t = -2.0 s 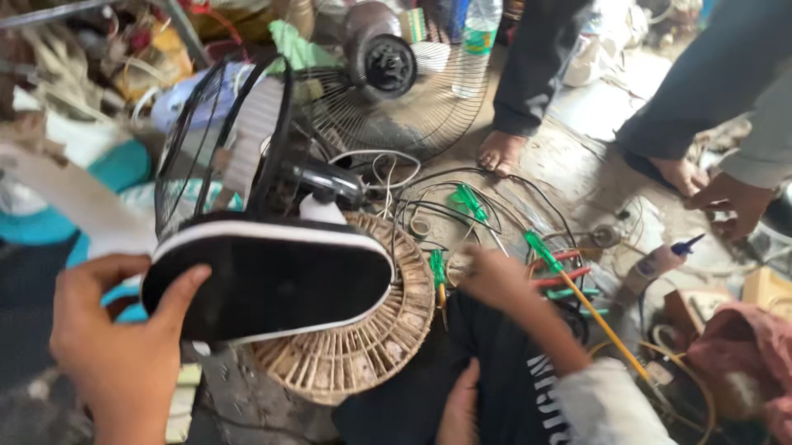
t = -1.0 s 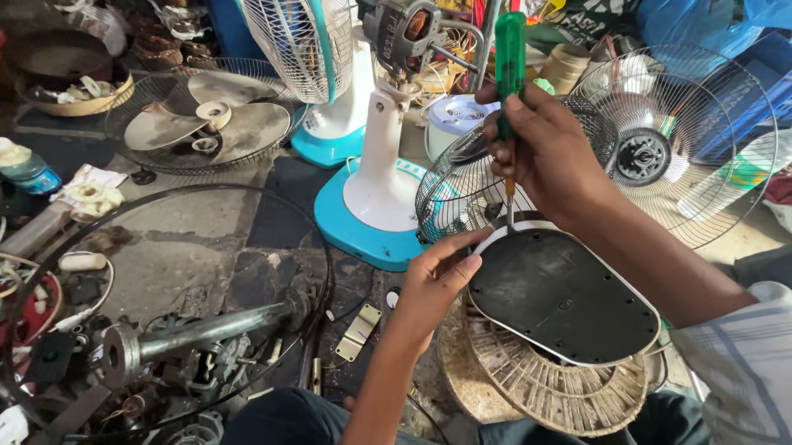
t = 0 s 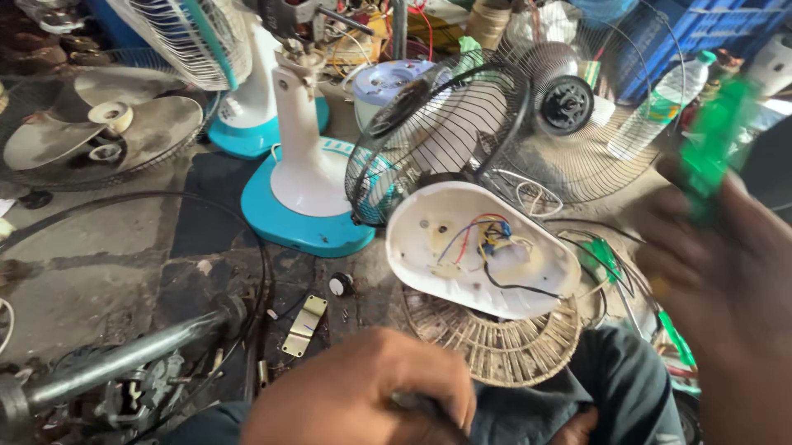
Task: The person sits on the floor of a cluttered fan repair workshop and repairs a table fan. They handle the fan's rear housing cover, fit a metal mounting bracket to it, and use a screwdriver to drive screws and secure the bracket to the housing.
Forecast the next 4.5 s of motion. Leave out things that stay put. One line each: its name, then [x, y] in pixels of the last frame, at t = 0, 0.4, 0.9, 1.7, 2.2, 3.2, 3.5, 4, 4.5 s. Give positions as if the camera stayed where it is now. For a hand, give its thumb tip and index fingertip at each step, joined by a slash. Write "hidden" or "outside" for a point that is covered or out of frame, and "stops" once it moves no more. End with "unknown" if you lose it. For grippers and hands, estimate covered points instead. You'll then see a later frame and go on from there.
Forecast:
black oval housing cover: [433, 420] [341, 320] [262, 260] [236, 261] stops
black table fan with white base housing: [458, 192] [458, 192] [458, 192] [458, 189] [473, 179] [470, 172] stops
left hand: [440, 438]/[447, 413] [292, 275]/[295, 262] [207, 252]/[174, 243] [396, 245]/[407, 237] [442, 246]/[440, 228] [431, 269]/[436, 272] [447, 282]/[443, 283] [450, 287]/[445, 284] [453, 289]/[448, 285]
right hand: [729, 186]/[673, 175] [563, 394]/[562, 382] [501, 412]/[498, 393] [575, 269]/[586, 246] [596, 259]/[612, 240] [546, 266]/[532, 245] [544, 264]/[527, 247] [518, 305]/[534, 283] [517, 304]/[534, 279]

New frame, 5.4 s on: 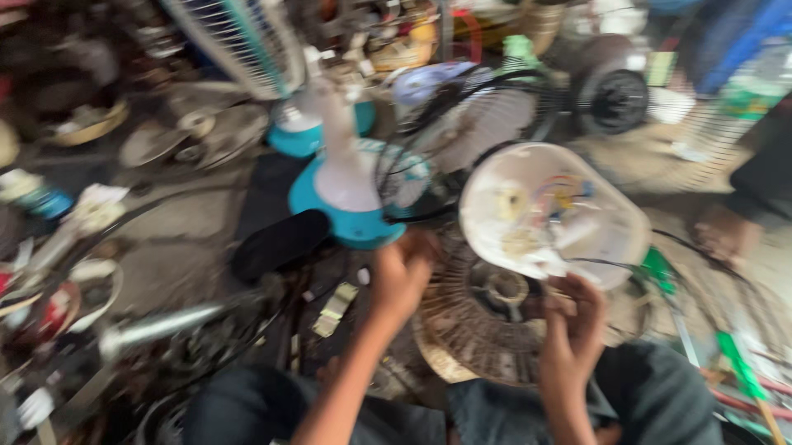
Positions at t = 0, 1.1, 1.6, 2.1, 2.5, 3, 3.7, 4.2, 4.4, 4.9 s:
black oval housing cover: [281, 245] [252, 199] [329, 331] [452, 342] [449, 348] [465, 325] [469, 344] [505, 393] [519, 364] [544, 242]
left hand: [434, 241]/[434, 241] [227, 222]/[243, 227] [273, 300]/[383, 300] [409, 300]/[409, 302] [405, 303]/[405, 304] [399, 291]/[403, 285] [373, 267]/[414, 295] [465, 371]/[461, 364] [456, 347]/[450, 347] [461, 271]/[450, 285]
right hand: [551, 302]/[573, 276] [519, 309]/[516, 291] [438, 355]/[439, 320] [530, 312]/[533, 305] [532, 318]/[534, 310] [552, 313]/[549, 307] [551, 314]/[548, 311] [521, 363]/[513, 341] [547, 361]/[540, 310] [608, 256]/[621, 227]

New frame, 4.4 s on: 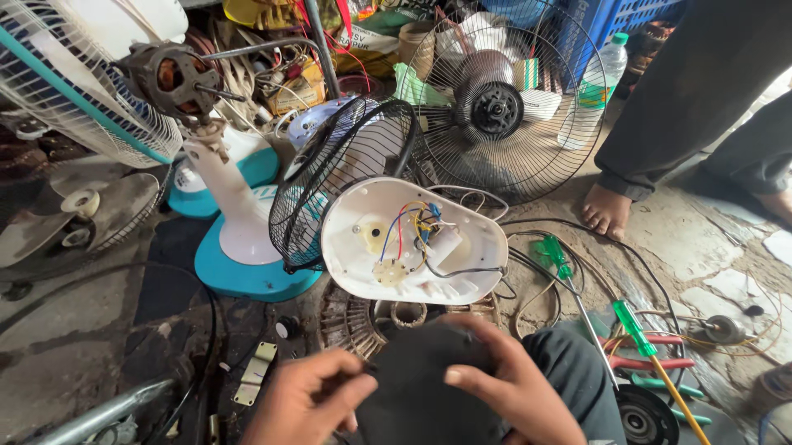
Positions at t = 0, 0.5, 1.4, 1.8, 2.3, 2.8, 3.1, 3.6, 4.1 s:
black oval housing cover: [423, 389] [426, 264] [409, 246] [422, 230] [429, 228] [443, 241] [124, 419] [233, 398] [233, 398]
black table fan with white base housing: [377, 204] [377, 204] [370, 196] [381, 176] [368, 185] [360, 203] stops
round black knob with white tip: [287, 328] [287, 328] [287, 328] [287, 328] [287, 328] [287, 328] [287, 328] [282, 311] [241, 304]
left hand: [366, 387]/[362, 388] [357, 309]/[350, 324] [344, 280]/[313, 233] [349, 272]/[352, 169] [381, 277]/[384, 172] [328, 283]/[300, 217] [132, 265]/[145, 305] [301, 324]/[293, 300] [234, 325]/[227, 282]
right hand: [447, 380]/[438, 329] [495, 260]/[502, 229] [477, 262]/[499, 229] [486, 251]/[504, 224] [488, 251]/[507, 219] [536, 271]/[548, 241] [282, 378]/[281, 362] [311, 326]/[310, 314] [297, 340]/[294, 324]

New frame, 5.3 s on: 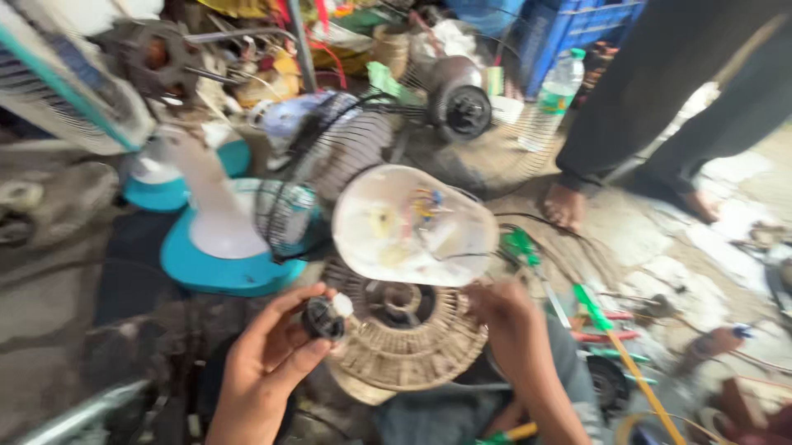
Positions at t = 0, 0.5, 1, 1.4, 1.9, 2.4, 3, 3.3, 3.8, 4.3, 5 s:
black oval housing cover: [223, 377] [223, 377] [223, 377] [223, 377] [223, 377] [223, 377] [223, 377] [223, 377] [223, 377] [223, 377] [272, 396]
round black knob with white tip: [327, 316] [400, 338] [385, 326] [376, 323] [400, 337] [408, 347] [399, 348] [404, 354] [412, 349] [473, 245] hidden
left hand: [322, 341]/[319, 292] [404, 359]/[395, 320] [391, 347]/[375, 310] [379, 345]/[362, 308] [414, 370]/[397, 313] [418, 372]/[398, 323] [414, 375]/[390, 333] [422, 383]/[397, 337] [413, 378]/[401, 325] [278, 323]/[262, 316] [245, 335]/[232, 340]
right hand: [474, 304]/[464, 290] [461, 272]/[463, 261] [417, 268]/[421, 257] [417, 258]/[416, 243] [413, 346]/[406, 316] [426, 360]/[418, 331] [435, 379]/[408, 327] [420, 370]/[415, 334] [431, 361]/[425, 329] [465, 261]/[490, 237] [468, 337]/[462, 326]

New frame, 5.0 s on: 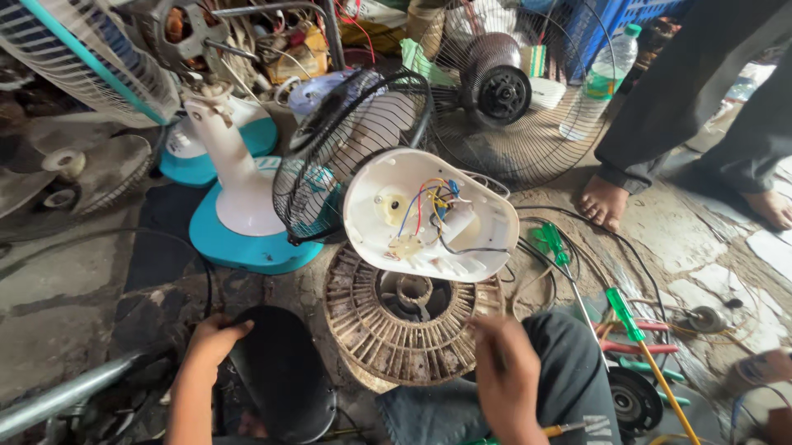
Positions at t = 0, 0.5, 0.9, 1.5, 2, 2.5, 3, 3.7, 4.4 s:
black oval housing cover: [282, 373] [268, 387] [418, 252] [427, 226] [428, 223] [424, 217] [425, 213] [438, 208] [433, 214]
black table fan with white base housing: [390, 179] [390, 179] [390, 179] [392, 166] [393, 166] [396, 163] [390, 164] [393, 165] [382, 168]
left hand: [260, 311]/[249, 314] [183, 393]/[162, 388] [332, 269]/[315, 236] [355, 231]/[345, 193] [378, 263]/[352, 184] [373, 260]/[352, 162] [388, 237]/[370, 170] [408, 231]/[401, 162] [401, 242]/[392, 163]
right hand: [481, 337]/[476, 324] [389, 420]/[402, 351] [503, 282]/[512, 258] [497, 272]/[517, 249] [491, 270]/[513, 240] [454, 271]/[509, 233] [460, 269]/[499, 227] [287, 411]/[272, 398] [341, 396]/[339, 361]

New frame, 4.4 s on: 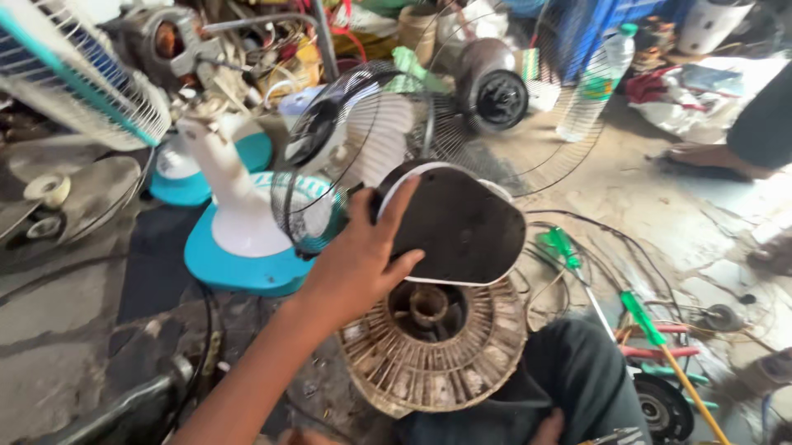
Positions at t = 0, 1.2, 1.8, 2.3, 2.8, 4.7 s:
black oval housing cover: [455, 226] [432, 232] [431, 233] [424, 231] [461, 205] [427, 229]
brass-coloured metal mounting bracket: hidden [519, 251] [516, 241] [517, 240] [500, 236] [508, 240]
left hand: [418, 256]/[408, 174] [392, 253]/[339, 198] [391, 256]/[350, 219] [478, 280]/[451, 253] [496, 254]/[474, 240] [474, 273]/[449, 257]
right hand: [358, 422]/[354, 384] [480, 272]/[496, 265] [475, 266]/[497, 240] [478, 265]/[504, 240] [510, 299]/[523, 300] [314, 424]/[301, 422]

